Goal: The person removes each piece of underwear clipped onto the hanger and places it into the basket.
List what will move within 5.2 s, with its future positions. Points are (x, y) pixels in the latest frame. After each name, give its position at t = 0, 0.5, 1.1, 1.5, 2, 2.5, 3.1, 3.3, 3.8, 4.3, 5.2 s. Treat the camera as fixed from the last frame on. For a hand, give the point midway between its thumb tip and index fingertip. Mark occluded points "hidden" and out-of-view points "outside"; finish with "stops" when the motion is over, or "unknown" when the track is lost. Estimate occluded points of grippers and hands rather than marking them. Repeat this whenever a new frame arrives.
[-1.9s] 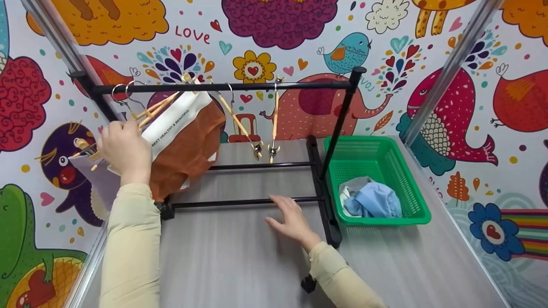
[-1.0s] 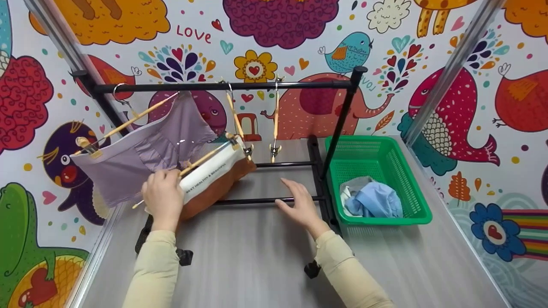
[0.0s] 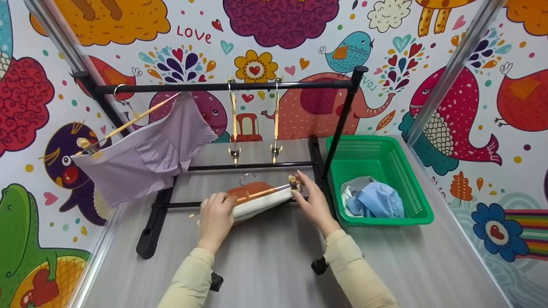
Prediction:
orange underwear with white waistband: (257, 200) (268, 204) (277, 205) (277, 206) (278, 207) (279, 208) (278, 218) (278, 218) (278, 219) (274, 219) (273, 220)
wooden clip hanger: (252, 197) (259, 202) (266, 198) (267, 199) (269, 205) (269, 204) (269, 201) (269, 201) (269, 202) (272, 204) (273, 207)
left hand: (234, 204) (242, 207) (247, 203) (248, 204) (250, 210) (252, 209) (250, 207) (251, 207) (251, 208) (252, 209) (255, 212)
right hand: (294, 185) (302, 189) (313, 187) (313, 188) (311, 196) (311, 195) (314, 193) (313, 192) (310, 190) (296, 197) (282, 213)

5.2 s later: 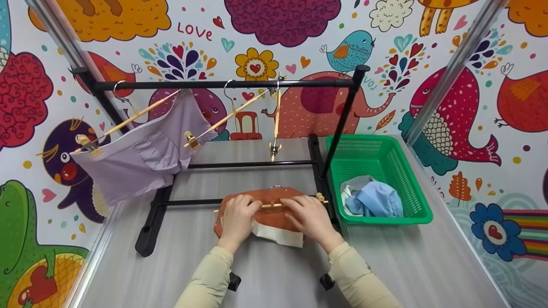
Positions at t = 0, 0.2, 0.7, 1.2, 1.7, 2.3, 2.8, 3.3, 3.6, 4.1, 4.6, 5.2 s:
wooden clip hanger: (273, 205) (274, 206) (275, 207) (277, 207) (279, 208) (279, 207) (281, 204) (281, 203) (282, 198) (281, 193) (281, 196) (281, 200)
left hand: (255, 210) (257, 210) (261, 209) (248, 205) (243, 204) (245, 206) (248, 201) (250, 199) (249, 194) (248, 189) (248, 192) (257, 194)
right hand: (282, 211) (285, 210) (286, 210) (289, 209) (293, 210) (295, 209) (299, 209) (300, 208) (302, 204) stops

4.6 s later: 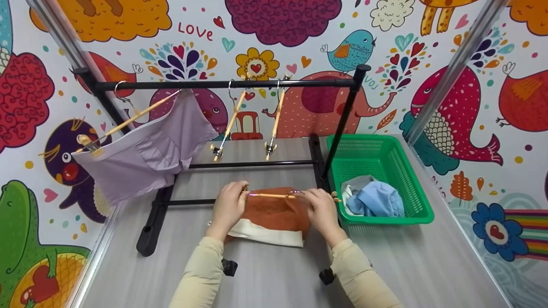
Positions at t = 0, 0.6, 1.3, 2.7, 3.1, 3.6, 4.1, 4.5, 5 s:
wooden clip hanger: (282, 196) (282, 200) (280, 202) (276, 203) (274, 205) (268, 207) (250, 206) (234, 207) (223, 211)
left hand: (248, 192) (257, 194) (272, 203) (264, 206) (262, 208) (255, 210) (239, 212) (226, 213) (215, 220)
right hand: (302, 201) (300, 203) (295, 205) (287, 206) (285, 207) (282, 211) (281, 214) (280, 218) (282, 223)

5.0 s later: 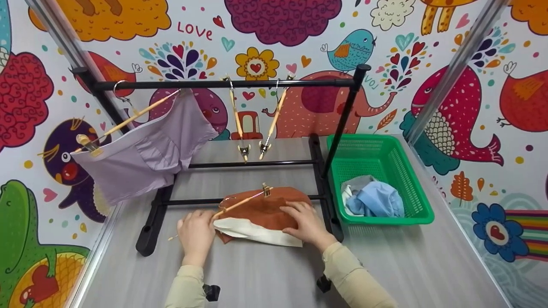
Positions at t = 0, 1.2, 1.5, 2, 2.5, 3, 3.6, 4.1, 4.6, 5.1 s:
orange underwear with white waistband: (261, 218) (261, 218) (264, 218) (263, 218) (262, 218) (263, 218) (267, 215) (285, 209) (312, 189) (349, 165)
wooden clip hanger: (223, 211) (217, 218) (217, 218) (217, 218) (216, 219) (217, 220) (214, 222) stops
left hand: (214, 219) (207, 227) (207, 227) (207, 228) (207, 228) (207, 230) (205, 232) (204, 234) stops
right hand: (282, 223) (286, 230) (286, 230) (287, 232) (287, 235) (290, 238) (297, 214) (313, 193) (340, 167) (388, 146)

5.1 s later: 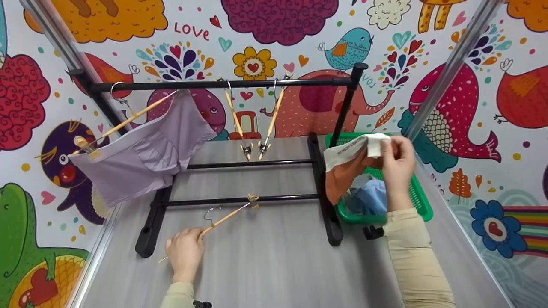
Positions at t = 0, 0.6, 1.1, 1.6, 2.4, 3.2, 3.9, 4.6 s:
orange underwear with white waistband: (348, 164) (365, 172) (362, 182) (359, 184) (365, 185) stops
wooden clip hanger: (211, 226) (210, 227) (209, 226) (205, 221) (195, 209) (192, 200) (186, 183) (177, 159)
left hand: (202, 237) (202, 237) (200, 237) (196, 232) (185, 219) (183, 210) (178, 192) (168, 167)
right hand: (387, 144) (395, 147) (380, 170) (369, 191) (362, 200) (360, 202) (363, 197) (351, 193)

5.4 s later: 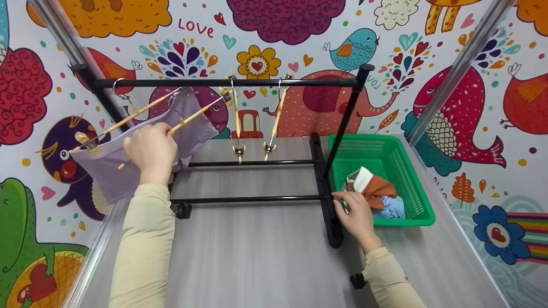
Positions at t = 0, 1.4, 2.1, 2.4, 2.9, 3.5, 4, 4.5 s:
wooden clip hanger: (178, 127) (190, 116) stops
lavender underwear: (120, 163) (120, 163) (120, 163) (120, 163) (120, 163) (120, 163) (159, 157) (153, 157)
left hand: (169, 135) (182, 125) (134, 113) (115, 117) (113, 127) (116, 134) (113, 137) (108, 138)
right hand: (333, 201) (301, 210) (301, 209) (296, 210) (287, 211) unknown

